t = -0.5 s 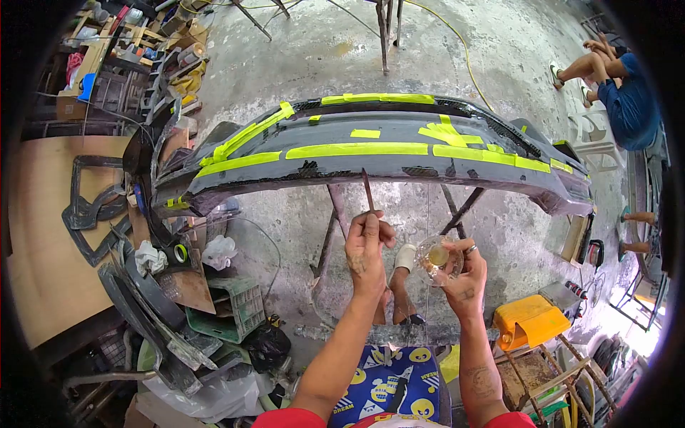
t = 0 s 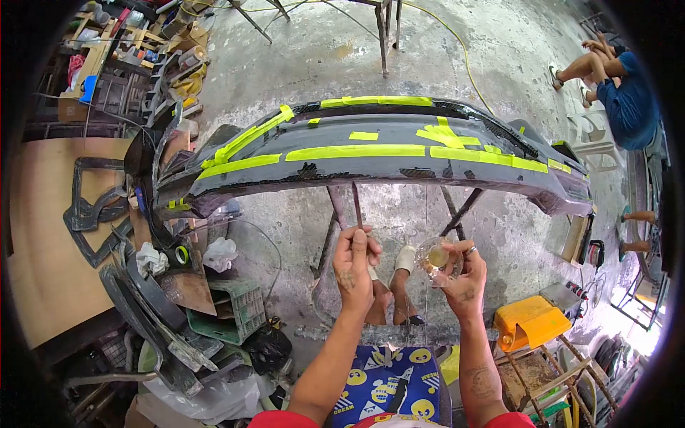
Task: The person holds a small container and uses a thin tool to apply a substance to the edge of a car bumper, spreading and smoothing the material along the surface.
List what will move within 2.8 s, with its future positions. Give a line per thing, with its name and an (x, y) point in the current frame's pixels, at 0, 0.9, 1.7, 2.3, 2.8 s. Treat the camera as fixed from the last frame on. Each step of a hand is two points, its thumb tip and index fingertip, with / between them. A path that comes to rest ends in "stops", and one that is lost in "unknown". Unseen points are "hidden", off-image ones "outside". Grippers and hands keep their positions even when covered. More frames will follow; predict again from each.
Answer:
small clear plastic cup of resin: (439, 259) (431, 252) (399, 279) (350, 405) outside
thin applicator stick: (358, 208) (388, 255) (345, 309) outside hidden
left hand: (361, 231)/(369, 228) (349, 264)/(349, 251) (311, 322)/(321, 310) outside unknown
right hand: (427, 270)/(445, 249) (429, 260)/(440, 240) (405, 286)/(416, 265) (362, 402)/(367, 399) outside

